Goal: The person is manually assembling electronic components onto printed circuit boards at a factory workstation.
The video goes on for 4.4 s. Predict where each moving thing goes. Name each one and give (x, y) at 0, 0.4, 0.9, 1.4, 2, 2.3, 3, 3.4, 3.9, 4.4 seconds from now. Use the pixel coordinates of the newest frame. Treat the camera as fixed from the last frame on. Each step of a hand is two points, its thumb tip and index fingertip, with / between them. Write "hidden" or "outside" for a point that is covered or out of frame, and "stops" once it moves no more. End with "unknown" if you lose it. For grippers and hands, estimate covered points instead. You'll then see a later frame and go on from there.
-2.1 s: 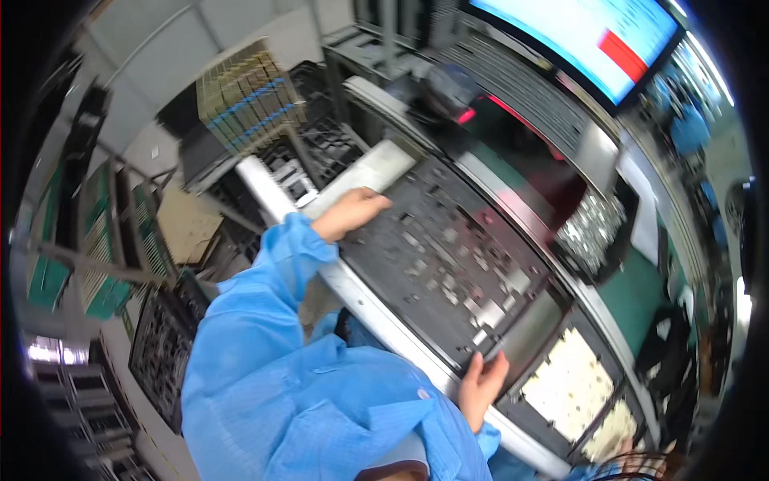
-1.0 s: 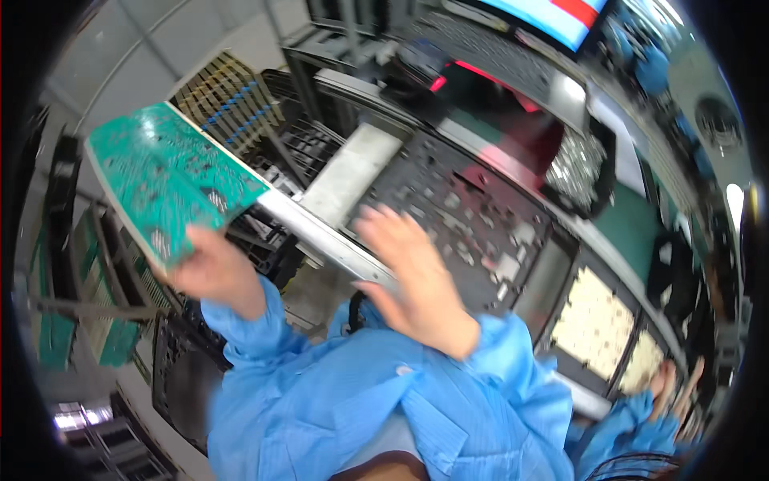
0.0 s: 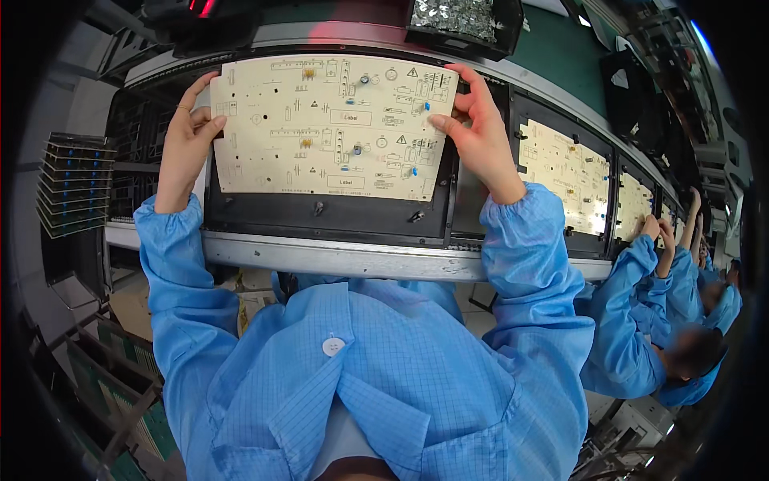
left hand: (223, 117)/(213, 74) (240, 115)/(230, 83) (303, 211)/(308, 170) (312, 221)/(311, 207) (310, 201)/(316, 195) (311, 201)/(320, 194) (253, 200)/(251, 179) (233, 209)/(232, 201) (228, 182)/(221, 153) (236, 168)/(237, 159)
right hand: (434, 120)/(444, 69) (437, 129)/(447, 82) (443, 192)/(455, 177) (449, 182)/(443, 163) (454, 115)/(456, 103) (449, 117)/(446, 103) (399, 81)/(401, 68) (352, 70)/(348, 66) (358, 172)/(343, 151) (327, 197)/(323, 184)

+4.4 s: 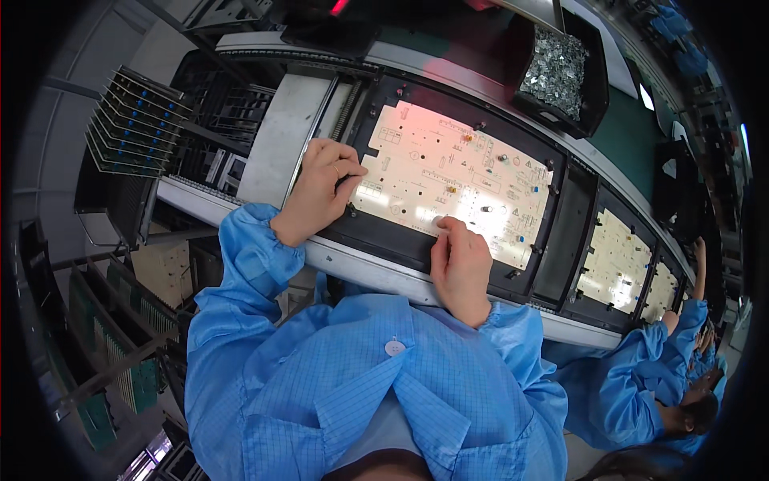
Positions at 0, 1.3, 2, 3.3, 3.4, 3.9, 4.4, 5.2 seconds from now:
black PCB carrier pallet: (454, 186) (454, 186) (454, 186) (454, 186) (454, 186) (453, 185) (438, 176) (443, 184)
cream and green circuit board: (454, 180) (454, 180) (454, 180) (454, 180) (454, 180) (455, 182) (440, 174) (452, 183)
bunch of small metal terminals: hidden hidden hidden (538, 69) (540, 67) (502, 196) (519, 202) (501, 199)
left hand: (354, 179)/(359, 171) (394, 93)/(400, 83) (383, 92)/(399, 89) (386, 227)/(400, 216) (381, 224)/(395, 216) (333, 206)/(329, 178) (316, 199)/(311, 178) (495, 203)/(498, 197)
right hand: (439, 236)/(441, 224) (534, 272)/(534, 259) (524, 283)/(532, 268) (537, 71)/(534, 66) (545, 71)/(542, 66) (514, 197)/(511, 186) (529, 208)/(526, 200) (568, 83)/(569, 82)

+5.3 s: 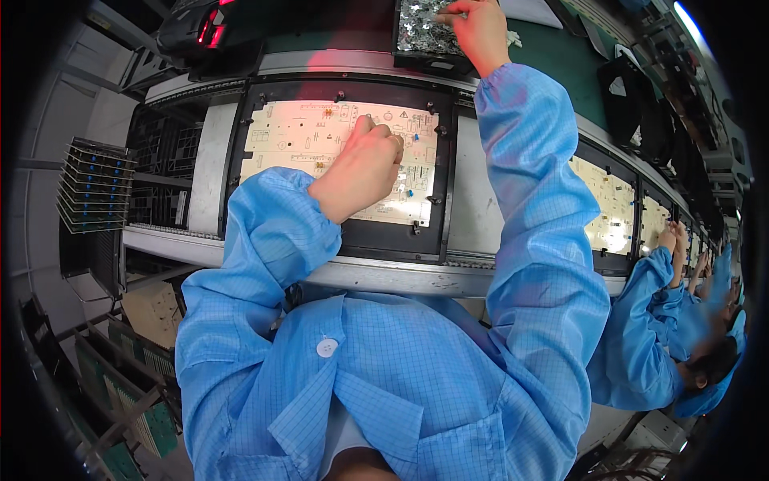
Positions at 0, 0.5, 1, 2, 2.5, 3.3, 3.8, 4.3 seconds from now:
left hand: (390, 163)/(394, 159) (376, 129)/(380, 122) (339, 145)/(338, 140) (371, 108)/(365, 115) (396, 114)/(389, 120) (367, 141)/(365, 136) (360, 145)/(358, 142) (352, 126)/(354, 122)
right hand: (446, 16)/(452, 12) (428, 111)/(430, 105) (427, 113)/(436, 102) (395, 164)/(400, 157) (446, 160)/(451, 162) (434, 116)/(441, 120) stops

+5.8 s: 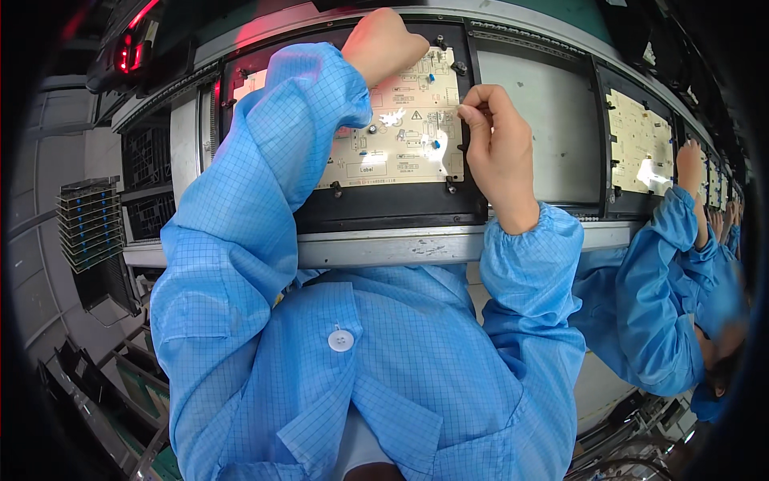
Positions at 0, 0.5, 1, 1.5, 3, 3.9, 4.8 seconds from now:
left hand: (413, 48)/(398, 59) (425, 56)/(405, 61) (415, 106)/(405, 100) (388, 93)/(392, 86) (464, 117)/(450, 118) (453, 123)/(453, 114) (474, 114)/(467, 114)
right hand: (469, 106)/(469, 106) (461, 109)/(461, 106) (464, 108)/(472, 93) (459, 110)/(468, 97) (490, 118)/(490, 111) (495, 117)/(499, 103) (532, 132)/(533, 126)

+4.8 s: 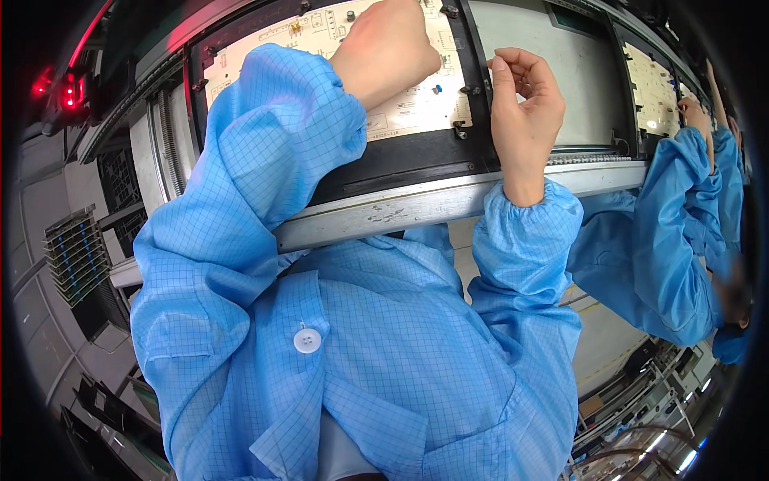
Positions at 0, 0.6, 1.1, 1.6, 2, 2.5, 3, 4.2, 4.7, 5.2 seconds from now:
black PCB carrier pallet: (336, 84) (336, 84) (336, 84) (336, 84) (336, 84) (336, 84) (397, 97) hidden (273, 148) (273, 148)
cream and green circuit board: (339, 75) (339, 75) (339, 75) (339, 75) (339, 75) (339, 75) (390, 97) hidden (287, 137) (287, 137)
black PCB carrier pallet: hidden hidden hidden hidden hidden hidden hidden (208, 386) (143, 341) (133, 217)
left hand: (419, 49)/(411, 53) (420, 57)/(421, 57) (412, 46)/(409, 40) (390, 62)/(399, 54) (404, 63)/(399, 59) outside (266, 121)/(282, 101) (237, 422)/(247, 415) (170, 395)/(167, 383) (117, 208)/(126, 203)
right hand: (499, 61)/(500, 54) (498, 67)/(498, 60) (487, 63)/(490, 59) (446, 81)/(445, 69) (429, 66)/(428, 62) outside (232, 256)/(221, 245) (190, 361)/(182, 356) (160, 309)/(141, 290) (224, 203)/(222, 169)

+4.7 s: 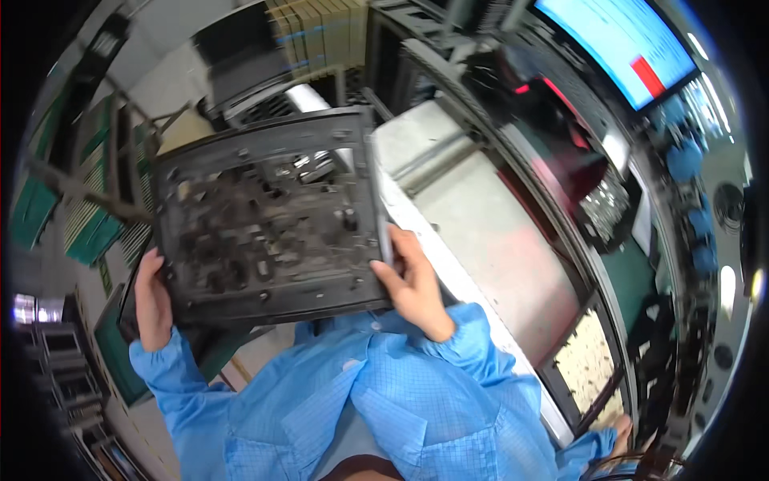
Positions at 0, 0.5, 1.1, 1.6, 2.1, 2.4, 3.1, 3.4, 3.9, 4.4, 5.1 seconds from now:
black PCB carrier pallet: (267, 219) (494, 223) (500, 220) (499, 217) (500, 212) (500, 212) (500, 212) (500, 212) (500, 212) (493, 222) (490, 224)
black barcode scanner: (499, 75) (499, 75) (499, 75) (499, 75) (493, 70) (493, 72) (502, 72) (507, 70) (514, 67) stops
cream and green circuit board: hidden (286, 35) (286, 35) (286, 35) (286, 35) (286, 35) (286, 35) (286, 35) hidden hidden (262, 14)
left hand: (149, 264)/(160, 248) (446, 154)/(439, 158) (455, 162)/(439, 159) (452, 159)/(440, 160) (493, 97)/(480, 37) (477, 94)/(481, 48) (478, 91)/(487, 47) (485, 95)/(486, 41) (355, 9)/outside (283, 14)/(276, 25) (238, 8)/(234, 15)
right hand: (375, 268)/(383, 226) (512, 313)/(529, 299) (515, 314)/(532, 303) (515, 311)/(532, 301) (531, 309)/(555, 307) (554, 293)/(578, 280) (595, 135)/(575, 128) (596, 143)/(580, 140) (578, 280)/(586, 272) (538, 299)/(546, 293) (565, 288)/(579, 272)

